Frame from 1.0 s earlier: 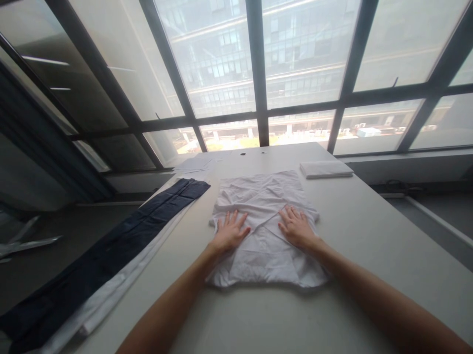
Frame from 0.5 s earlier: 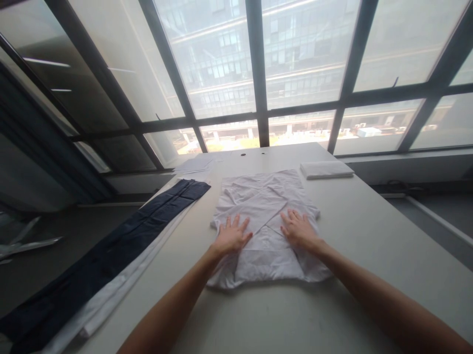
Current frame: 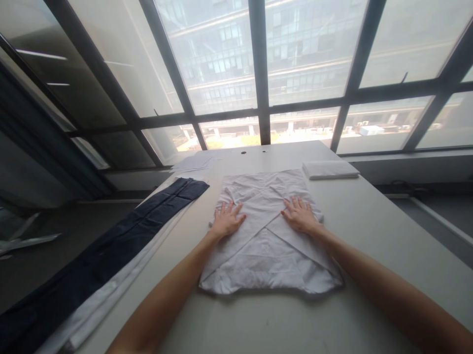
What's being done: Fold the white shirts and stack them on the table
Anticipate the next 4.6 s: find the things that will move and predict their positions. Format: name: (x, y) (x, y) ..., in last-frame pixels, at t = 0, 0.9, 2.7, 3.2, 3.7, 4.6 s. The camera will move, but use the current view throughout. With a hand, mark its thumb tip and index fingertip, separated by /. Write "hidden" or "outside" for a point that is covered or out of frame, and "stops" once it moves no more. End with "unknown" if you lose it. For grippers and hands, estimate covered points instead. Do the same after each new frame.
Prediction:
white long-sleeved shirt: (266, 223) (267, 205) (264, 213) stops
left hand: (246, 215)/(242, 204) (250, 231)/(252, 225) (143, 211)/(147, 207) (224, 217)/(228, 216) (248, 223)/(248, 213) (248, 222)/(248, 212)
right hand: (283, 211)/(285, 199) (283, 233)/(284, 231) (283, 229)/(278, 224) (281, 228)/(278, 221) (330, 200)/(341, 191) (382, 189)/(394, 181)

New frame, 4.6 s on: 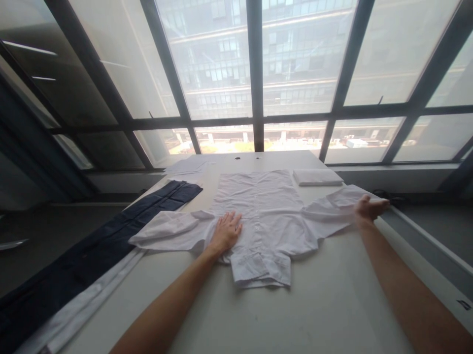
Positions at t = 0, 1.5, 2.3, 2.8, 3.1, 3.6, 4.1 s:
left hand: (240, 225)/(241, 216) (257, 237)/(258, 221) (234, 212)/(241, 207) (230, 209)/(242, 205) (233, 213)/(245, 210) (201, 217)/(214, 212) (236, 235)/(239, 224)
right hand: (361, 195)/(371, 188) (277, 234)/(277, 219) (278, 206)/(269, 203) (292, 204)/(279, 199) (282, 213)/(270, 211) (317, 214)/(299, 208) (296, 220)/(290, 215)

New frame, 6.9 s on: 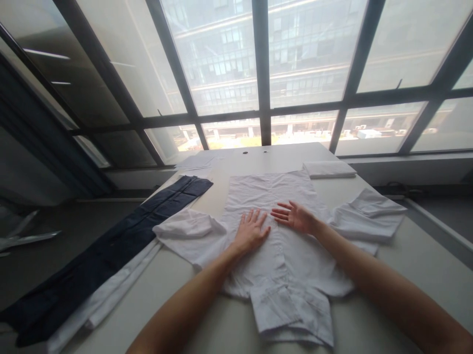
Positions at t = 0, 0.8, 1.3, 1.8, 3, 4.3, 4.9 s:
right hand: (288, 201)/(278, 204) (286, 203)/(276, 204) (312, 197)/(303, 194) (332, 191)/(321, 187) (308, 198)/(300, 195) (295, 204)/(292, 199) (288, 214)/(289, 205)

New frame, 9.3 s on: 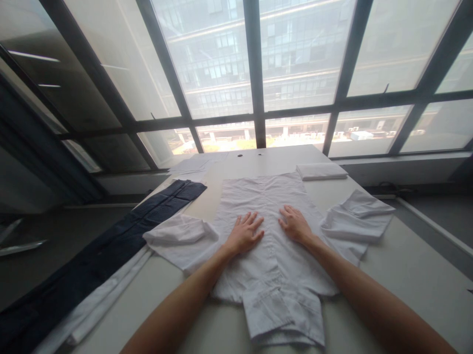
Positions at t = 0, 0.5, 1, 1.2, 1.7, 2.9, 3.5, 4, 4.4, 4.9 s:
white long-sleeved shirt: (269, 235) (269, 235) (269, 235) (269, 235) (266, 235) (271, 241) (268, 230) stops
right hand: (280, 220)/(280, 210) (287, 211)/(283, 205) (293, 205)/(286, 203) (315, 200)/(311, 195) (290, 215)/(281, 215) (293, 197)/(287, 197) (287, 175)/(282, 175) (269, 191)/(263, 196) stops

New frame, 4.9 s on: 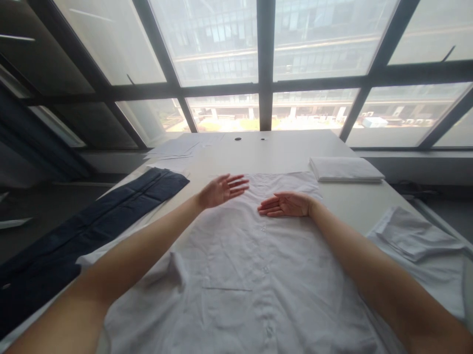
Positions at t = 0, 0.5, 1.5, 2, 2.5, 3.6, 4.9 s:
white long-sleeved shirt: (265, 254) (264, 253) (266, 251) (265, 252) (263, 254) (264, 273) (266, 278)
left hand: (230, 177)/(241, 178) (213, 177)/(215, 174) (227, 188)/(228, 184) (270, 230)/(272, 211) unknown
right hand: (274, 195)/(264, 206) (273, 196)/(263, 203) (294, 183)/(288, 181) (305, 187)/(293, 193) (298, 189)/(283, 202) (292, 263)/(288, 240) (319, 295)/(310, 264)

